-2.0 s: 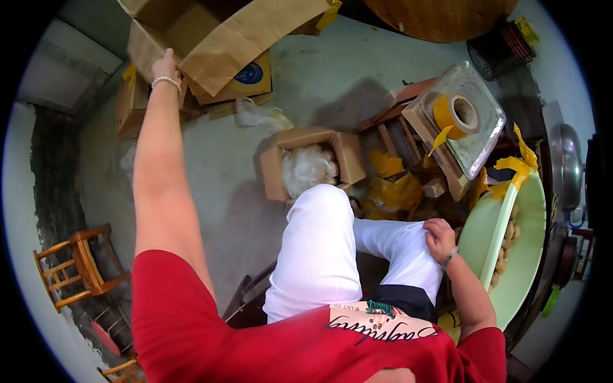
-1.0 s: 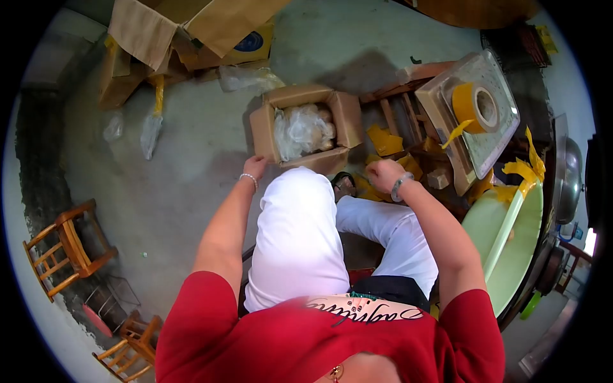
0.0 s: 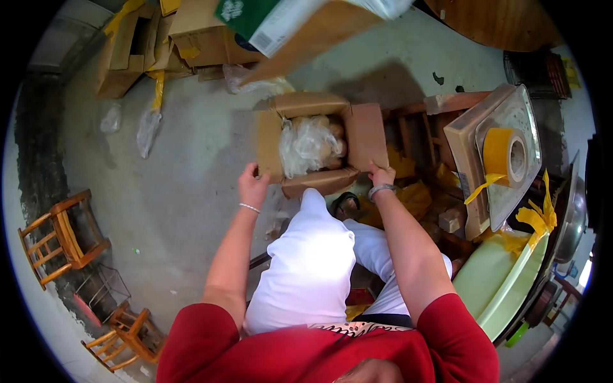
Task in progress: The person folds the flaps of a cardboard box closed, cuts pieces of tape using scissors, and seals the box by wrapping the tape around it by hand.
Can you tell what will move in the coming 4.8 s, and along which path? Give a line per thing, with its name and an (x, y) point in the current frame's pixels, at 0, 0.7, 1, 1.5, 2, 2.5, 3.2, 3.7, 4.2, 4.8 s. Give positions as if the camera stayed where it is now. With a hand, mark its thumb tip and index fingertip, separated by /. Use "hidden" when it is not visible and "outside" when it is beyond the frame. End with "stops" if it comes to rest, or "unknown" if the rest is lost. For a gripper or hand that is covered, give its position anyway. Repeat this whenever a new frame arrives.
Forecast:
small yellow-printed cardboard box: (318, 143) (314, 142) (316, 142) (314, 141) (309, 142) (315, 143) (312, 146) (289, 150) stops
green and white Cestbon carton: (302, 27) (302, 27) (302, 27) (378, 42) (382, 16) (364, 49) (367, 65) stops
left hand: (266, 171)/(262, 169) (311, 176)/(302, 155) (304, 175)/(302, 162) (295, 177)/(296, 169) (282, 173)/(280, 161) (288, 165)/(271, 155) (270, 167)/(272, 166) (263, 179)/(264, 183) (263, 205)/(258, 202) (292, 180)/(298, 171)
right hand: (369, 160)/(371, 159) (343, 170)/(350, 148) (342, 171)/(346, 149) (366, 59)/(381, 66) (358, 74)/(356, 39) (363, 111)/(364, 95) (358, 164)/(359, 156) (320, 170)/(330, 154) (331, 199)/(335, 190) (331, 204)/(338, 192)

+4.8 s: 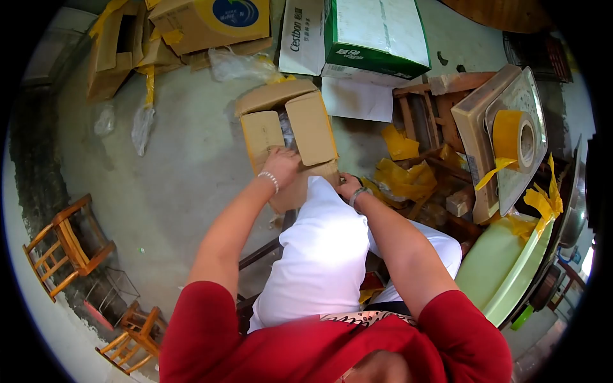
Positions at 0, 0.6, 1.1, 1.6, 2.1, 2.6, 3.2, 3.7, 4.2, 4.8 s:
small yellow-printed cardboard box: (289, 137) (289, 139) (286, 132) (287, 134) (288, 135) (289, 140) (287, 140) (291, 140) (295, 139) (312, 144)
left hand: (293, 167)/(299, 158) (262, 181)/(267, 183) (261, 164)/(265, 163) (239, 117)/(229, 115) (244, 114)/(242, 100) (254, 151)/(261, 139) (256, 162)/(256, 146) (255, 162)/(257, 148) (263, 159)/(267, 150) (297, 160)/(294, 146)
right hand: (335, 189)/(341, 177) (341, 164)/(343, 168) (323, 160)/(323, 153) (318, 164)/(319, 149) (319, 168)/(316, 152) (322, 168)/(321, 150) (330, 150)/(320, 126) (336, 156)/(330, 137) (386, 221)/(375, 204) (459, 265)/(457, 249)

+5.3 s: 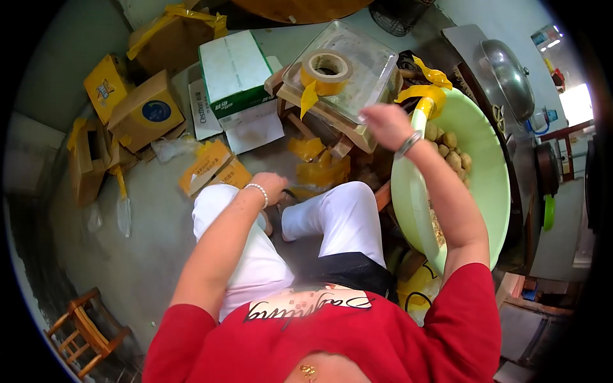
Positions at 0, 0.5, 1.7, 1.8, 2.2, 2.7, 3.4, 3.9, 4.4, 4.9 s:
loose strip of yellow tape: (433, 75) (430, 72) (312, 169) (309, 165) (309, 151) (313, 146) (313, 145) (294, 151) (276, 154) (263, 152)
left hand: (287, 192)/(287, 184) (289, 184)/(289, 175) (292, 153)/(294, 152) (284, 147)/(282, 150) (263, 137)/(260, 140) (258, 138)/(254, 140) (254, 139)/(251, 141) (235, 140)/(232, 142) (207, 152)/(204, 152) (189, 162)/(194, 165)
right hand: (371, 119)/(364, 115) (424, 86)/(424, 79) (309, 168)/(310, 162) (323, 176)/(325, 168) (353, 155)/(354, 153) (370, 143)/(371, 143) (384, 143)/(369, 135) (356, 145)/(352, 140) (354, 144)/(346, 136) (345, 143)/(339, 130)

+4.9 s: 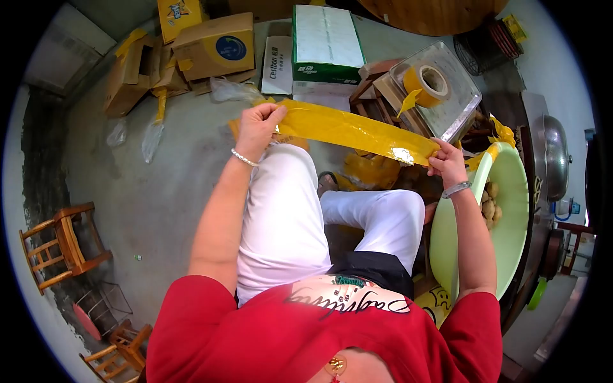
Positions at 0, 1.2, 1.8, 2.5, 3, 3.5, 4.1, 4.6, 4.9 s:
small yellow-printed cardboard box: (276, 132) (276, 132) (276, 132) (276, 132) (276, 132) (276, 132) (261, 128) (266, 135) (268, 138)
loose strip of yellow tape: (358, 131) (262, 125) (267, 136) (269, 139) (269, 139) (270, 140) (262, 127) (266, 134) (269, 138)
left hand: (286, 109)/(288, 113) (218, 142)/(222, 145) (226, 148)/(230, 151) (234, 152)/(234, 149) (235, 152)/(235, 147) (234, 152)/(235, 151) (229, 144)/(227, 139) (244, 146)/(239, 144) (245, 147)/(246, 150)
right hand: (431, 156)/(428, 143) (305, 98)/(304, 101) (307, 114)/(307, 115) (309, 123)/(309, 119) (304, 122)/(303, 121) (307, 126)/(306, 125) (291, 122)/(288, 111) (283, 126)/(292, 114) (282, 125)/(285, 122)

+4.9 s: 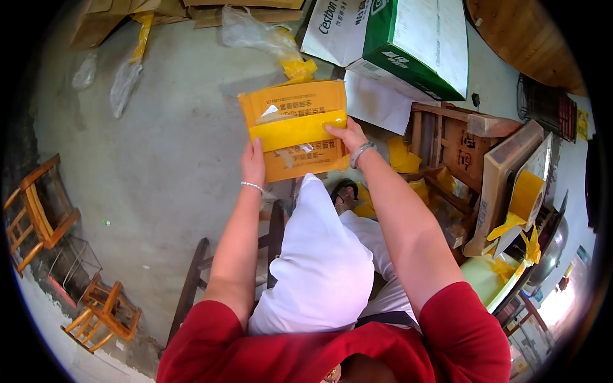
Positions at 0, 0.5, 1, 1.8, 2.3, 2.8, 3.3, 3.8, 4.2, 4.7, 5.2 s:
small yellow-printed cardboard box: (296, 131) (299, 131) (295, 130) (306, 134) (308, 124) stops
loose strip of yellow tape: (297, 130) (298, 130) (297, 131) (316, 135) stops
roll of yellow packing tape: (527, 198) (527, 198) (527, 198) (527, 198) (529, 213) (470, 273) (462, 282) (464, 315) (457, 330) (460, 322) (509, 276)
left hand: (258, 139)/(258, 137) (255, 137)/(260, 140) (259, 145)/(250, 137) (289, 160)/(291, 146) (451, 289)/(472, 260) (473, 322)/(494, 292) (465, 272)/(463, 262) (493, 345)/(494, 336) unknown
right hand: (327, 127)/(329, 116) (330, 146)/(332, 131) (332, 138)/(340, 124) (518, 263)/(533, 247) (535, 254)/(539, 245) (489, 316)/(498, 298) (466, 325)/(475, 306) (459, 361)/(486, 330) (453, 382)/(475, 348) (457, 368)/(475, 343) (506, 324)/(524, 303)

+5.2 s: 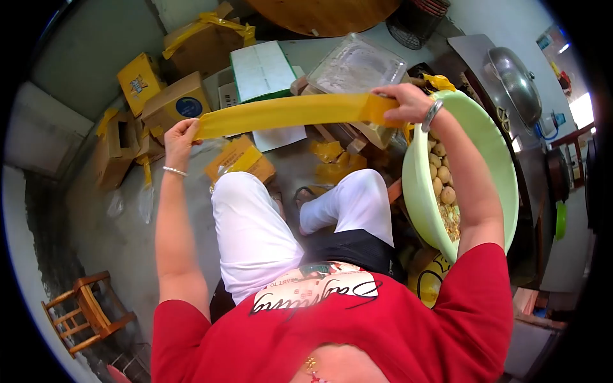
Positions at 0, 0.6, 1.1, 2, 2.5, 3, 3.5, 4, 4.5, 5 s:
roll of yellow packing tape: (387, 109) (380, 92) (352, 65) (342, 64) stops
metal scissors: (503, 120) (503, 120) (503, 120) (503, 120) (505, 120) (502, 118) (498, 120) (488, 109) (375, 106) (344, 124)
left hand: (196, 121)/(200, 121) (218, 138)/(221, 139) (221, 154)/(223, 155) (216, 161)/(216, 158) (215, 158)/(216, 158) (218, 153)/(219, 153) (219, 154)/(219, 155) (218, 157)/(219, 157) (222, 164)/(224, 165) (226, 170)/(227, 172)
right hand: (389, 115)/(376, 91) (376, 93)/(366, 86) (345, 66)/(342, 59) (445, 78)/(441, 66) (503, 134)/(507, 126) (497, 117)/(501, 124) (493, 124)/(493, 127) (480, 115)/(483, 100) (377, 102)/(369, 105) (337, 122)/(344, 129)

